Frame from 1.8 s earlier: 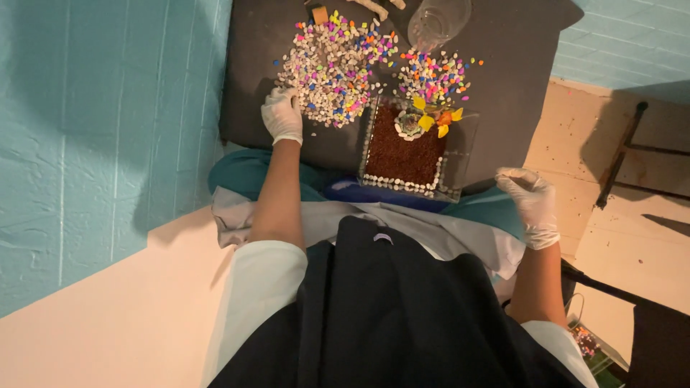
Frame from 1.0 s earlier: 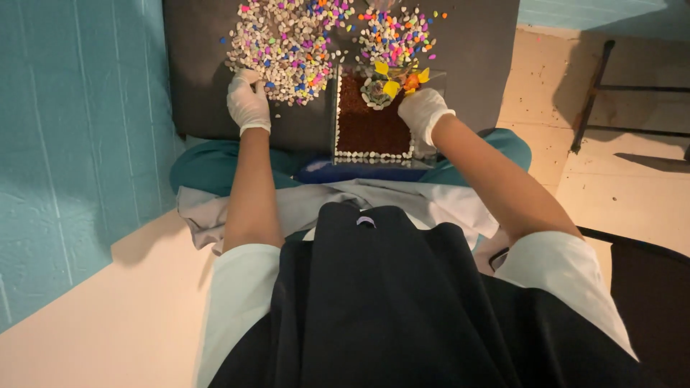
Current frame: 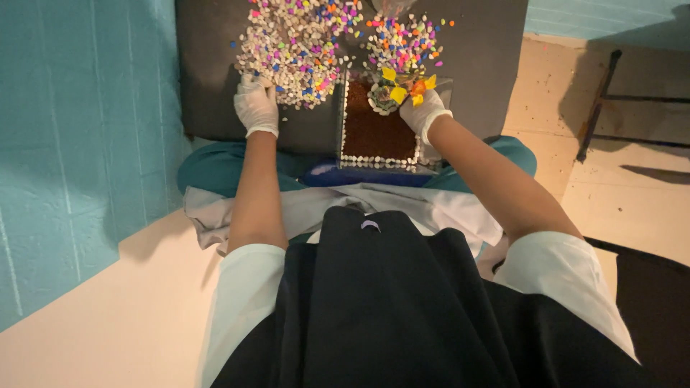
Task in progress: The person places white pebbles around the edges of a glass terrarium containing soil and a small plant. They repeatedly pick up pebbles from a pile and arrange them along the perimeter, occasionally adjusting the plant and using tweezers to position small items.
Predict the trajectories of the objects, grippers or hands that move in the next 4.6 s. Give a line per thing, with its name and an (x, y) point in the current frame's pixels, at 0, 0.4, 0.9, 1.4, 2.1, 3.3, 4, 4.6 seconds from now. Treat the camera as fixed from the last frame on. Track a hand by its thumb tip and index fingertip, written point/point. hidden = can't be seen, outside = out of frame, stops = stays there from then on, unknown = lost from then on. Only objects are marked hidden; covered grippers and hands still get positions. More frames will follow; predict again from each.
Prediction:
small white pebble: hidden (308, 99) (353, 121) hidden hidden hidden hidden hidden
left hand: (274, 88)/(268, 89) (306, 99)/(305, 98) (350, 124)/(346, 119) (349, 137)/(342, 129) (306, 113)/(310, 113) (289, 84)/(280, 86) (357, 121)/(355, 118) (346, 124)/(347, 112)
right hand: (420, 112)/(412, 102) (364, 128)/(361, 123) (358, 131)/(357, 120) (415, 104)/(412, 104) (419, 84)/(414, 70) (400, 136)/(407, 136) (359, 126)/(361, 111) (425, 109)/(424, 112)

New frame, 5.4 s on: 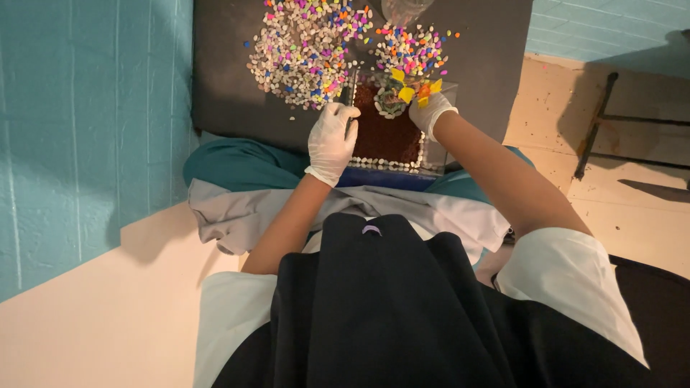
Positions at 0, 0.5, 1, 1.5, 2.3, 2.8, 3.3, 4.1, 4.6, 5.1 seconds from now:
small white pebble: hidden hidden hidden (275, 83) (324, 95) (381, 126) hidden hidden hidden hidden
left hand: (354, 121)/(357, 115) (354, 120)/(357, 114) (297, 103)/(300, 99) (278, 85)/(275, 82) (323, 94)/(320, 95) (380, 128)/(374, 115) (354, 124)/(348, 101) (349, 124)/(345, 101) (350, 120)/(341, 100) (285, 87)/(264, 60)
right hand: (420, 109)/(417, 109) (412, 101)/(408, 95) (414, 137)/(421, 135) (390, 151)/(391, 148) (387, 140)/(388, 136) (382, 127)/(383, 117) (432, 126)/(433, 123) (412, 103)/(415, 97) (421, 117)/(420, 111) (387, 159)/(391, 158)

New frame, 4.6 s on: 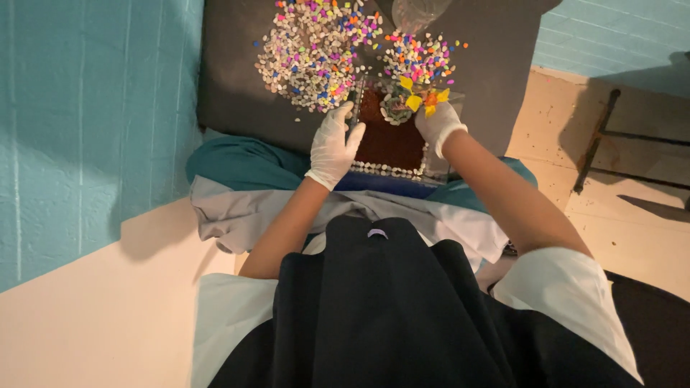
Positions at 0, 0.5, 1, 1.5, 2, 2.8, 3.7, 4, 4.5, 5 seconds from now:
left hand: (360, 124)/(352, 104) (296, 88)/(276, 60) (316, 67)/(287, 39) (315, 37)/(303, 13) outside/(291, 2) (391, 142)/(389, 123) (388, 161)/(382, 164) (388, 162)/(382, 163) (388, 161)/(387, 158) (317, 47)/(317, 40)
right hand: (429, 124)/(428, 118) (394, 165)/(398, 164) (393, 160)/(397, 161) (395, 158)/(400, 161) (396, 160)/(400, 161) (387, 149)/(389, 139) (436, 116)/(432, 115) (434, 111)/(427, 105) (425, 115)/(425, 109) (396, 164)/(400, 163)

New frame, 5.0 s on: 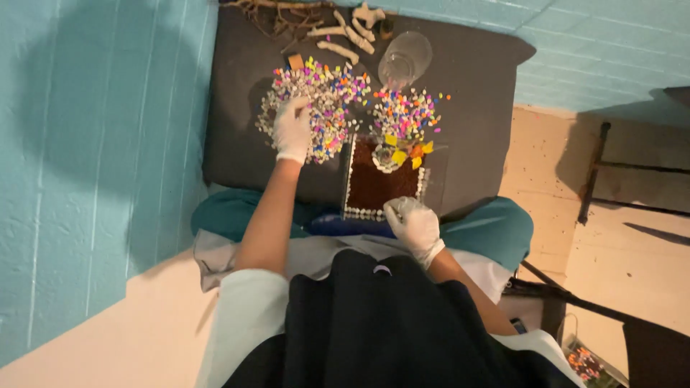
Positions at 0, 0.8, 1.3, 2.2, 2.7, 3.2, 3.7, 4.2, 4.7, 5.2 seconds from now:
left hand: (308, 106)/(307, 100) (316, 75)/(302, 66) (349, 133)/(343, 124) (383, 224)/(372, 220) (383, 228)/(372, 223) (384, 226)/(373, 220) (410, 180)/(418, 155) (406, 180)/(420, 157) (409, 205)/(420, 186) (332, 108)/(332, 104)
right hand: (384, 209)/(388, 207) (387, 201)/(391, 209) (387, 193)/(386, 190) (421, 184)/(412, 178) (410, 162)/(411, 159) (416, 183)/(417, 186) (432, 230)/(436, 230) (432, 224)/(436, 224) (413, 217)/(415, 212) (393, 205)/(396, 205)

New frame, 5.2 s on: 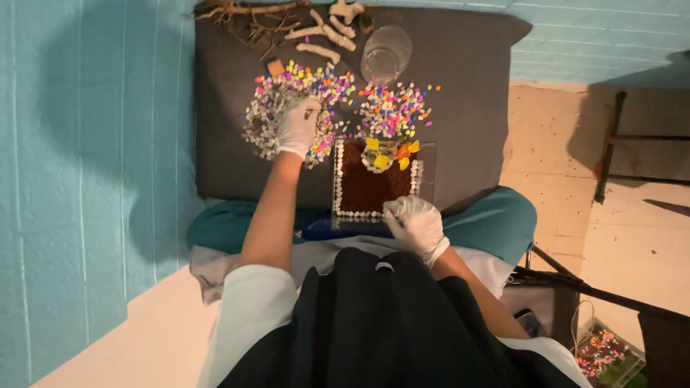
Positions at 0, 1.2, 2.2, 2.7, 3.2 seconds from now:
small white pebble: hidden (326, 144) (404, 177) hidden hidden
left hand: (320, 113)/(320, 108) (324, 143)/(321, 137) (376, 202)/(372, 200) (377, 204)/(372, 207) (378, 203)/(372, 206)
right hand: (386, 210)/(389, 210) (387, 216)/(394, 213) (401, 183)/(402, 176) (414, 165)/(412, 158) (417, 157)/(414, 151)

